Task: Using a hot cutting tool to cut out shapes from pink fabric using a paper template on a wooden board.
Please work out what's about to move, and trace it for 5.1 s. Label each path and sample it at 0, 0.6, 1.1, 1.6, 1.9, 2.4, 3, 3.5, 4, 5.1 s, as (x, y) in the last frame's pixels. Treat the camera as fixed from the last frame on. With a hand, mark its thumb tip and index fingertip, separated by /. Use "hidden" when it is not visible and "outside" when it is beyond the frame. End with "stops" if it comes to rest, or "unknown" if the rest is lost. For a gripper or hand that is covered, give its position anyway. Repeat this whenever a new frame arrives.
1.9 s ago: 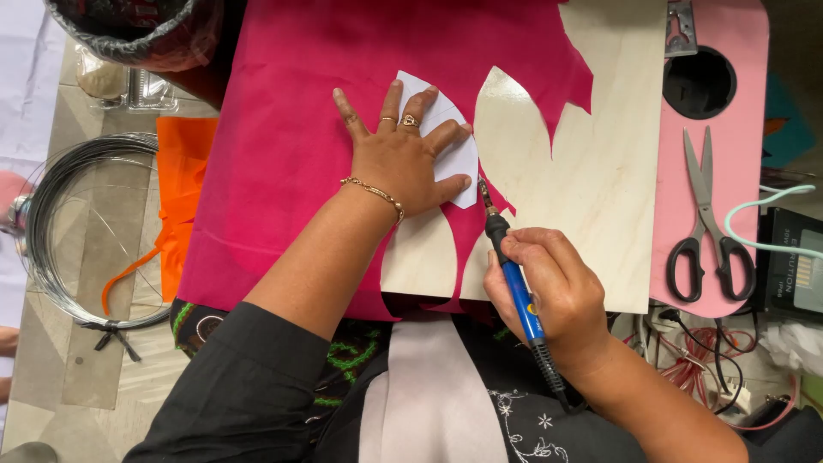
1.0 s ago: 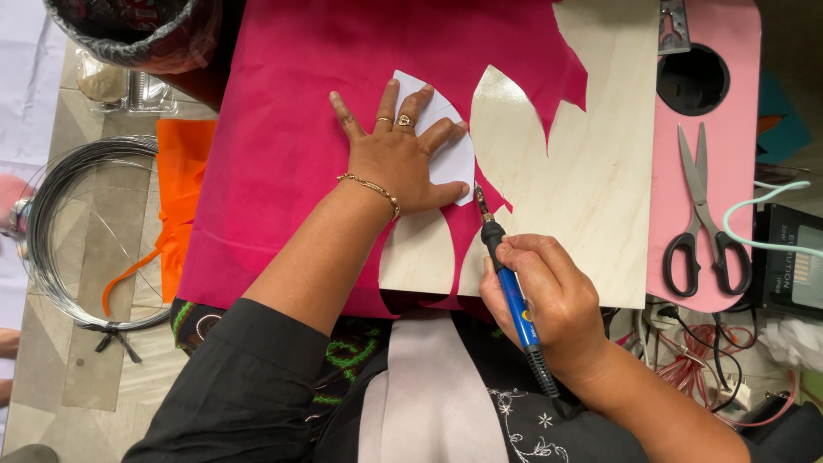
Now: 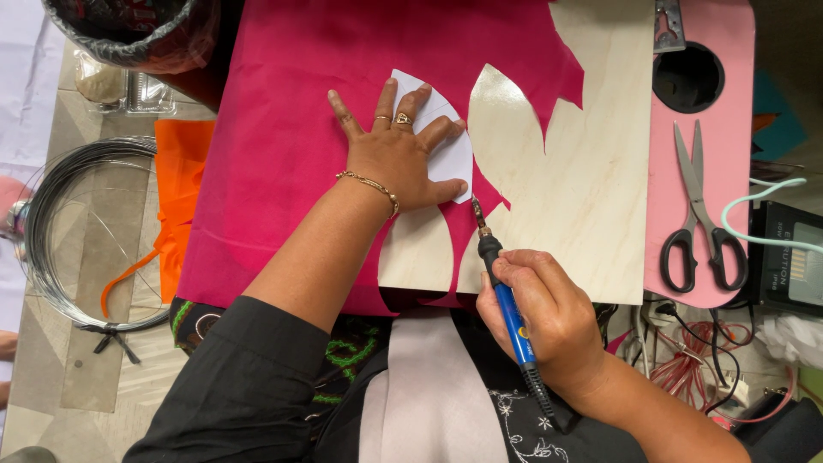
blue soldering iron: (504, 297) (503, 304) (510, 306) (589, 260) (578, 231) (605, 241) (484, 253) (445, 220) (441, 217) (452, 195)
left hand: (465, 186)/(457, 127) (465, 186)/(457, 126) (465, 187)/(458, 126) (463, 185)/(458, 126) (465, 184)/(441, 114) (427, 139)/(442, 125) (404, 134)/(444, 123) (396, 131)/(447, 121) (393, 115)/(437, 125) (406, 130)/(443, 127)
right hand: (489, 272)/(501, 270) (489, 277)/(501, 275) (493, 277)/(505, 275) (558, 234)/(583, 237) (554, 198)/(571, 199) (569, 207)/(595, 203) (455, 236)/(471, 229) (420, 201)/(433, 196) (413, 199)/(426, 190) (422, 187)/(433, 177)

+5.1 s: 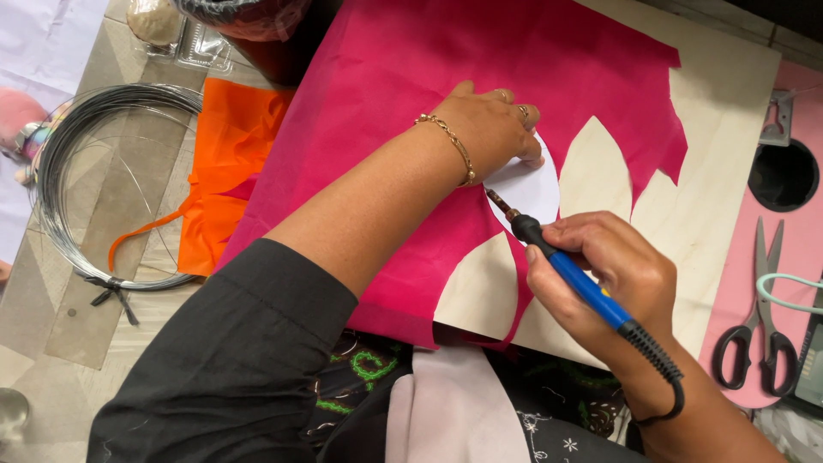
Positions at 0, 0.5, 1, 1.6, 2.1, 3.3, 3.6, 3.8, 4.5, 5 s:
blue soldering iron: (566, 268) (575, 264) (572, 264) (575, 271) (577, 273) (591, 284) (593, 286) (596, 286) (606, 291) (609, 291)
left hand: (493, 165)/(530, 169) (498, 166)/(531, 169) (498, 168)/(530, 168) (496, 167)/(531, 170) (491, 177)/(534, 172) (489, 172)/(531, 172) (491, 195)/(533, 167) stops
right hand: (532, 248)/(548, 243) (540, 246)/(550, 240) (537, 244)/(551, 241) (537, 254)/(553, 248) (541, 256)/(557, 251) (554, 270)/(569, 267) (555, 271)/(570, 271) (557, 275)/(574, 272) (562, 277)/(580, 275) (565, 281)/(582, 273)

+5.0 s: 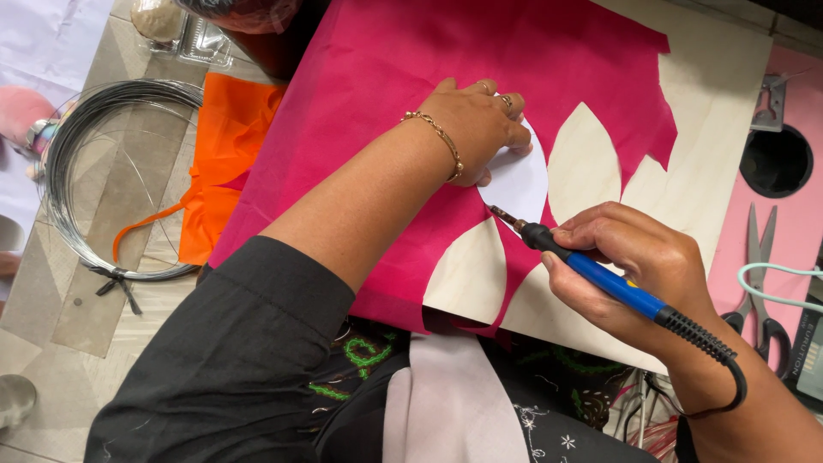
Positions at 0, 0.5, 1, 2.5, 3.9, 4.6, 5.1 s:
blue soldering iron: (588, 268) (594, 269) (599, 272) (613, 281) (628, 294) stops
left hand: (478, 180)/(522, 154) (485, 191)/(522, 151) (485, 191)/(521, 150) (500, 199)/(528, 145) (506, 215)/(531, 140) stops
right hand: (545, 259)/(562, 251) (548, 260)/(565, 252) (554, 263)/(568, 255) (568, 274)/(585, 266) (582, 286)/(598, 278) stops

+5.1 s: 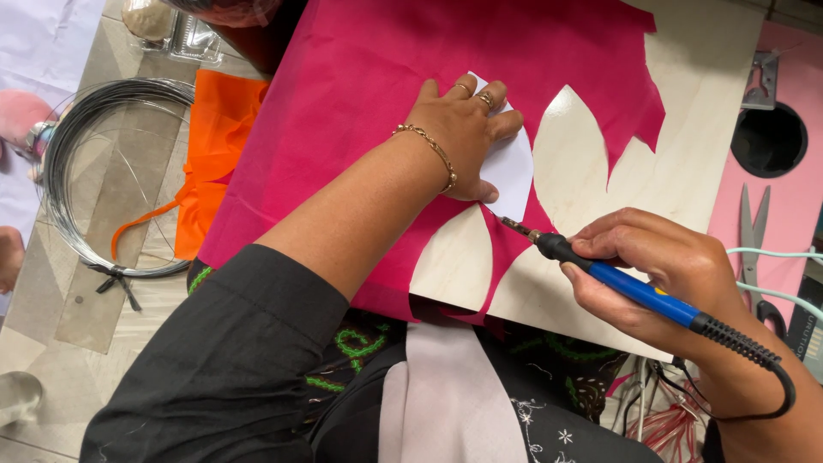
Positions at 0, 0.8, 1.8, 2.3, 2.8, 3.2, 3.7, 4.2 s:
blue soldering iron: (610, 275) (618, 279) (626, 283) (632, 288) (651, 291) (643, 292) (634, 287) (635, 284)
left hand: (493, 201)/(515, 123) (499, 209)/(517, 123) (508, 212)/(518, 120) stops
right hand: (563, 270)/(576, 259) (571, 273)/(584, 263) (578, 278)/(593, 267) (582, 282)/(598, 272) (594, 277)/(620, 272) (589, 282)/(609, 274) (582, 276)/(599, 266) (586, 277)/(601, 266)

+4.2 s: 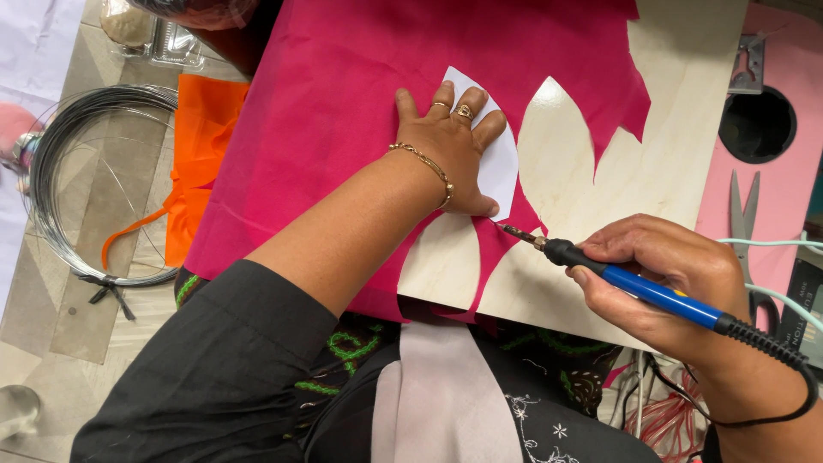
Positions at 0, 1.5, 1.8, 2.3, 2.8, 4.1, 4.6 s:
blue soldering iron: (622, 279) (645, 269) (648, 267) (696, 260) (633, 167) (497, 66) (498, 70)
left hand: (498, 215)/(500, 119) (498, 213)/(501, 120) (498, 214)/(502, 119) (496, 211)/(497, 125) (497, 168)/(496, 120) (516, 213)/(511, 169) (519, 217)/(512, 175)
right hand: (573, 273)/(588, 262) (591, 265)/(606, 251) (596, 263)/(609, 252) (634, 231)/(666, 223) (593, 134)/(622, 121) (466, 102)/(464, 103) (462, 107)/(462, 103)

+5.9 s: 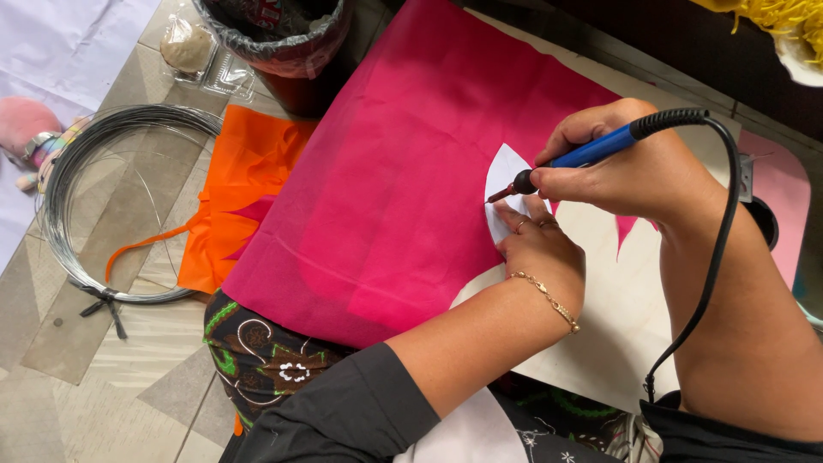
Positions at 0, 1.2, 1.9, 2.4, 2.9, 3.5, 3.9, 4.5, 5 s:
blue soldering iron: (576, 158) (575, 148) (578, 142) (578, 135) (577, 130) (579, 125) (579, 121) (580, 117) (584, 110)
left hand: (547, 262)/(543, 230) (548, 254)/(543, 220) (545, 251)/(538, 220) (543, 253)/(538, 221) (542, 252)/(536, 211) (562, 298)/(539, 204) (574, 306)/(539, 201) (563, 300)/(555, 197) (560, 295)/(559, 191)
right hand: (540, 179)/(542, 179) (538, 167)/(539, 168) (539, 161)/(538, 162) (539, 156)/(539, 156) (539, 150)/(537, 153) (543, 144)/(536, 148) (545, 141)/(538, 143) (550, 136)/(539, 139) (553, 128)/(542, 131)

